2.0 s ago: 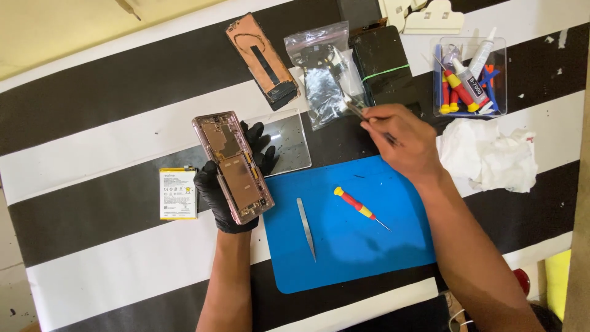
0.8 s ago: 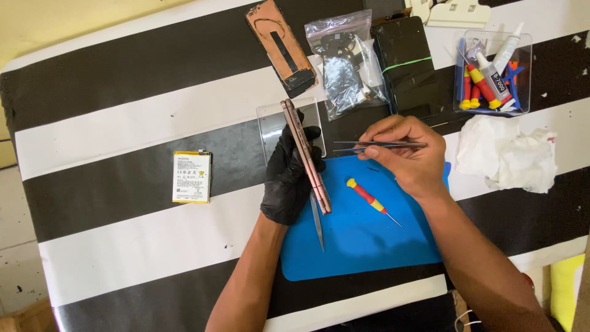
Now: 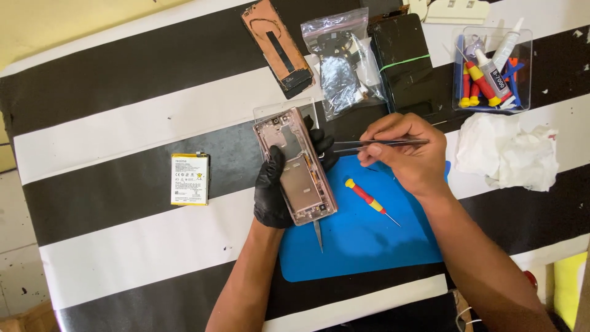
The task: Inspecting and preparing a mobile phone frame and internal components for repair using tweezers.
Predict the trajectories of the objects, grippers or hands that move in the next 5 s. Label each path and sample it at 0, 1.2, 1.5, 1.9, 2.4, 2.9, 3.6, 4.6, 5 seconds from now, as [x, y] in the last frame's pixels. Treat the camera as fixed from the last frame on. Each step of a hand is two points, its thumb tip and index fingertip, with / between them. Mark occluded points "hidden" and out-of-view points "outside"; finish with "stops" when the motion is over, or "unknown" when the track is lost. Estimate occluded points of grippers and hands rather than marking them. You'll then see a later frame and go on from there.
rose-gold phone frame: [296, 167] [301, 163] [308, 155] [316, 160] [318, 161] [310, 151] [315, 148] [299, 164] [256, 155]
metal tweezers: [380, 144] hidden hidden hidden hidden [376, 163] [382, 157] [390, 133] [384, 136]
left hand: [272, 138]/[312, 127] [272, 141]/[299, 128] [286, 139]/[297, 127] [307, 142]/[310, 132] [308, 148]/[304, 132] [289, 148]/[296, 153] [293, 143]/[298, 154] [276, 136]/[301, 119] [213, 142]/[262, 113]
right hand: [369, 147]/[377, 139] [353, 159]/[348, 143] [327, 197]/[323, 155] [335, 202]/[328, 160] [344, 194]/[330, 154] [362, 164]/[347, 156] [366, 154]/[352, 159] [384, 127]/[375, 124] [376, 139]/[372, 135]

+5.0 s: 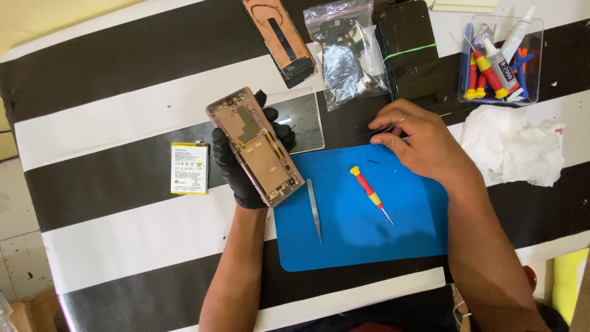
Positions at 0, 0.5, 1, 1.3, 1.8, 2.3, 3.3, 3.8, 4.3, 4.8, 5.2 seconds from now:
rose-gold phone frame: [255, 147] [247, 145] [242, 147] [243, 151] [247, 154] [247, 163] [234, 153] [236, 151] [234, 163] [242, 158] [249, 160]
metal tweezers: [385, 128] [369, 145] [350, 167] [405, 115] [391, 122] [381, 142] [413, 122] [493, 84] [478, 88] [461, 90] [427, 103]
blue silicone mat: [360, 205] [360, 205] [360, 205] [360, 205] [360, 205] [361, 212] [360, 217] stops
left hand: [212, 133]/[261, 104] [202, 136]/[252, 106] [202, 139]/[248, 106] [201, 140]/[247, 108] [209, 146]/[243, 108] [215, 144]/[241, 110] [195, 149]/[227, 106] [202, 139]/[239, 97] [217, 144]/[247, 113] [201, 153]/[231, 126] [187, 147]/[227, 115]
right hand: [377, 131]/[373, 127] [353, 152]/[350, 152] [339, 178]/[337, 176] [384, 121]/[384, 120] [378, 122]/[378, 125] [368, 145]/[364, 146] [401, 123]/[407, 127] [479, 74]/[475, 82] [460, 81]/[457, 86] [443, 85]/[441, 88] [414, 94]/[411, 101]

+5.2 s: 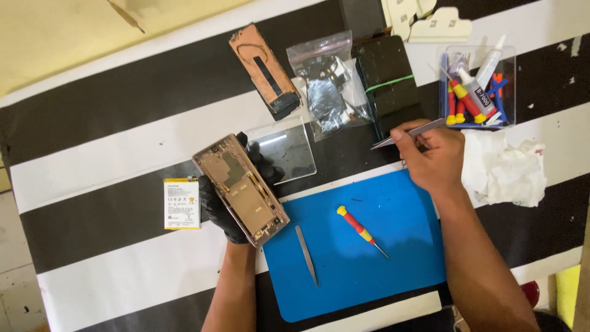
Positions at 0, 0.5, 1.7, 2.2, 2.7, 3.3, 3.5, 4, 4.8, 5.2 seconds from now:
rose-gold phone frame: [241, 190] [224, 184] [250, 186] [275, 170] [291, 176] [265, 185] [276, 185] [262, 185] [284, 193] [272, 186]
metal tweezers: [408, 133] [410, 132] [338, 182] [330, 169] [322, 156] [355, 158] [345, 157] [336, 150] [370, 138] [353, 150]
blue silicone mat: [352, 243] [352, 243] [352, 243] [334, 220] stops
left hand: [179, 182]/[218, 148] [168, 167]/[221, 127] [214, 171]/[255, 140] [243, 160]/[278, 134] [262, 152]/[291, 132] [240, 159]/[281, 143] [252, 154]/[284, 140] [232, 157]/[266, 136] [256, 159]/[278, 134] [241, 159]/[276, 131]
right hand: [396, 125]/[394, 131] [397, 128]/[394, 133] [343, 190]/[346, 186] [333, 162]/[335, 161] [331, 156]/[336, 159] [371, 137]/[365, 146] [362, 143]/[368, 152] [347, 153]/[344, 143] [363, 150]/[370, 138] [350, 159]/[357, 148]

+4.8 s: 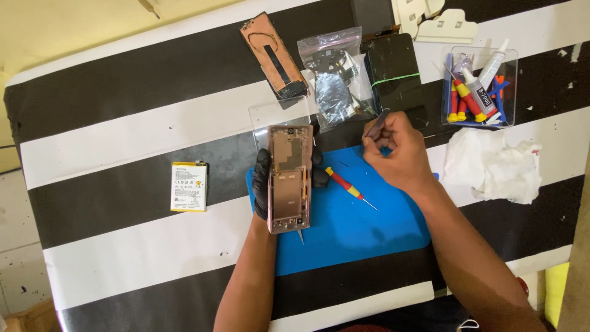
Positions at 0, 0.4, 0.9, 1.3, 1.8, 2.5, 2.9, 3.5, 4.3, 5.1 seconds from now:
rose-gold phone frame: [289, 179] [278, 173] [272, 170] [251, 169] [235, 166] [225, 166] stops
metal tweezers: [375, 130] [357, 141] [357, 139] [353, 136] [363, 111] [281, 87] [278, 91] [285, 90] [268, 101] [275, 100]
tiny thin black strip: [344, 164] [344, 164] [344, 165] [343, 165] [340, 147] [270, 112] stops
left hand: [265, 144]/[286, 123] [250, 144]/[284, 120] [229, 143]/[280, 114] [208, 147]/[268, 117] [199, 151]/[247, 116] [185, 158]/[232, 107] [185, 156]/[232, 115] [184, 144]/[239, 117] [178, 148]/[227, 118] [183, 154]/[224, 120]
right hand: [367, 142]/[375, 130] [354, 150]/[362, 139] [352, 150]/[357, 138] [349, 151]/[355, 140] [356, 119]/[363, 109] [278, 96]/[282, 82] [279, 99]/[278, 91] [285, 96]/[286, 84] [267, 110]/[267, 100] [276, 106]/[274, 94]

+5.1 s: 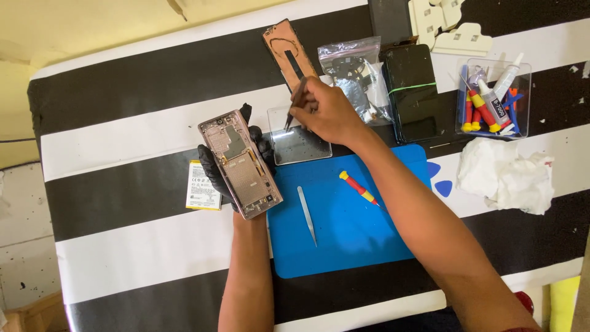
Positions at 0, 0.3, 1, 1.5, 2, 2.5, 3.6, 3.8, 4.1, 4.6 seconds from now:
rose-gold phone frame: [241, 164] [243, 163] [298, 169] [304, 170] [316, 171] [336, 186] [341, 193] [340, 193] [342, 190] [351, 188]
metal tweezers: [295, 103] [325, 118] [385, 147] [377, 157] [401, 147] [387, 134] [419, 143] [418, 144] [412, 149] [398, 152]
left hand: [203, 152]/[244, 121] [206, 152]/[248, 125] [267, 153]/[310, 136] [277, 139]/[320, 131] [287, 135]/[332, 128] [337, 163]/[356, 157] [314, 162]/[344, 156] [304, 170]/[331, 161] [314, 162]/[342, 150] [318, 157]/[346, 137]
right hand: [297, 109]/[295, 97] [324, 126]/[324, 117] [378, 152]/[383, 139] [376, 163]/[378, 125] [401, 153]/[404, 130] [383, 143]/[419, 98] [404, 146]/[464, 126] [406, 146]/[461, 131] [401, 150]/[450, 141] [391, 150]/[425, 156]

